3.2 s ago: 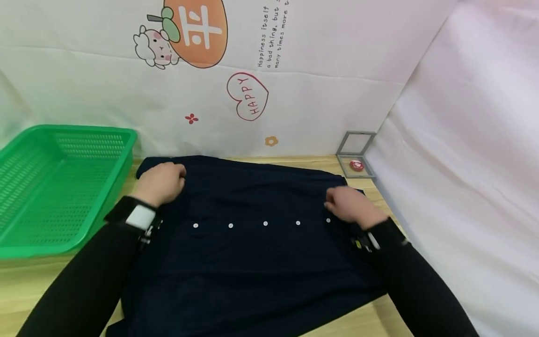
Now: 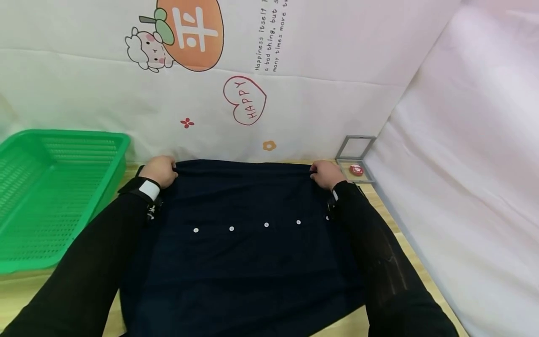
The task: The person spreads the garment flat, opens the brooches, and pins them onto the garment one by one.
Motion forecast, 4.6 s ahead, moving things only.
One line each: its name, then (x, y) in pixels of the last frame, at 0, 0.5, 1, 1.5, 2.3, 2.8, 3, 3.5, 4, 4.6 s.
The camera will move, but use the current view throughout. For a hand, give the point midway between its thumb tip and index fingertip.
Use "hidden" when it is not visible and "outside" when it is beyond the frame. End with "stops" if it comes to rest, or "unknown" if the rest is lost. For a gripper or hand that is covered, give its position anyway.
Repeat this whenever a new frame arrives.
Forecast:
left hand: (181, 172) (193, 208) (191, 238) (163, 213) (158, 218) (158, 235) (157, 243) (148, 248) (149, 250) (146, 282)
right hand: (316, 174) (314, 190) (311, 206) (310, 207) (328, 205) (352, 214) (356, 216) stops

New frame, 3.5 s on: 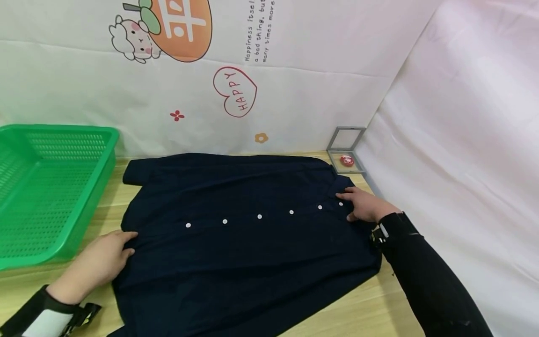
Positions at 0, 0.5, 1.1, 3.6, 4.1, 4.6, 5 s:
left hand: (141, 243) (141, 245) (139, 276) unknown
right hand: (347, 206) (347, 207) (347, 206) (346, 205) (346, 205) (325, 231) (262, 311)

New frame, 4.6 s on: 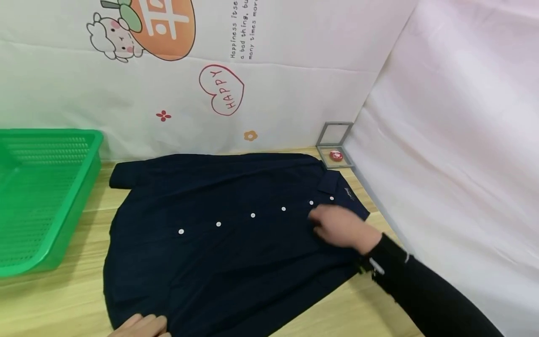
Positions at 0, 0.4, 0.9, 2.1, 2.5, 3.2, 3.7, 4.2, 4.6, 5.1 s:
left hand: outside outside (171, 326) outside outside outside outside (174, 298) (192, 176) (181, 173)
right hand: (316, 226) (255, 308) (207, 317) (338, 256) (360, 250) (368, 255) (370, 257) unknown

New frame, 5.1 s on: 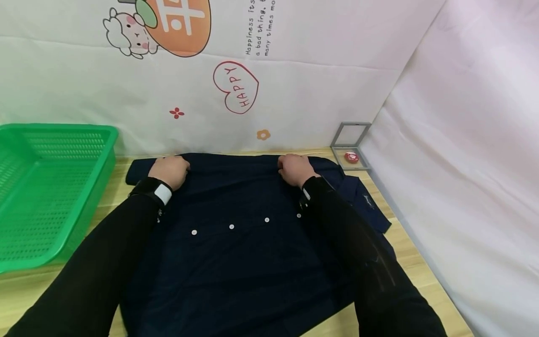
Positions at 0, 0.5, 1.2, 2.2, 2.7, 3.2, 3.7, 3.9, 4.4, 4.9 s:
left hand: (193, 171) (192, 156) (187, 162) (186, 164) (212, 180) (211, 181) (211, 181) (209, 182) (205, 248) unknown
right hand: (284, 170) (259, 164) (318, 168) (328, 160) (277, 182) (325, 172) (338, 176) (332, 176) (313, 211) (343, 252)

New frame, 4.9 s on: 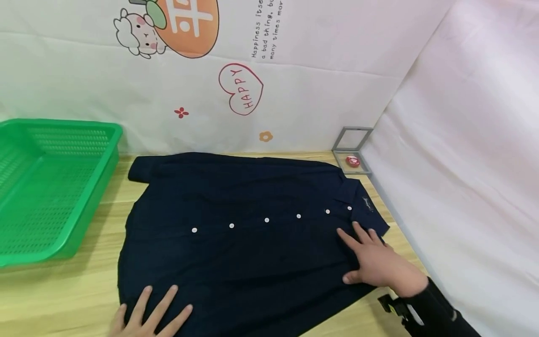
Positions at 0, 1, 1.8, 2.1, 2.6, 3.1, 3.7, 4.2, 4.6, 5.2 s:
round red brooch with white back: (353, 162) (353, 162) (352, 161) (348, 161) (344, 154) (306, 165) (254, 215) (246, 226) (250, 225) (252, 227)
right hand: (342, 254) (362, 187) (358, 167) (354, 165) (355, 152) (315, 165) (269, 207) (264, 215) stops

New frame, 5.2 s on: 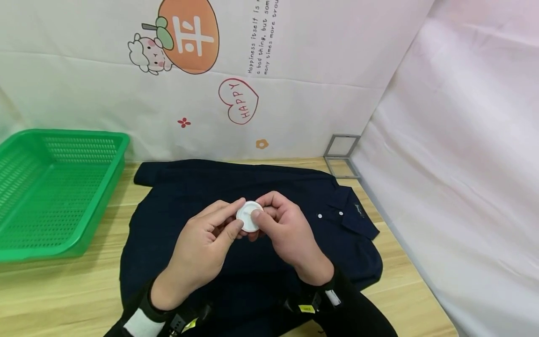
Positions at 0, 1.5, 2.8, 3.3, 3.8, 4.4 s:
round red brooch with white back: (250, 216) (252, 220) (314, 196) (312, 198) (309, 200) (309, 200)
left hand: (250, 212) (251, 216) (291, 196) (302, 195) stops
right hand: (259, 208) (263, 214) (324, 198) (322, 199) (320, 201) (319, 202)

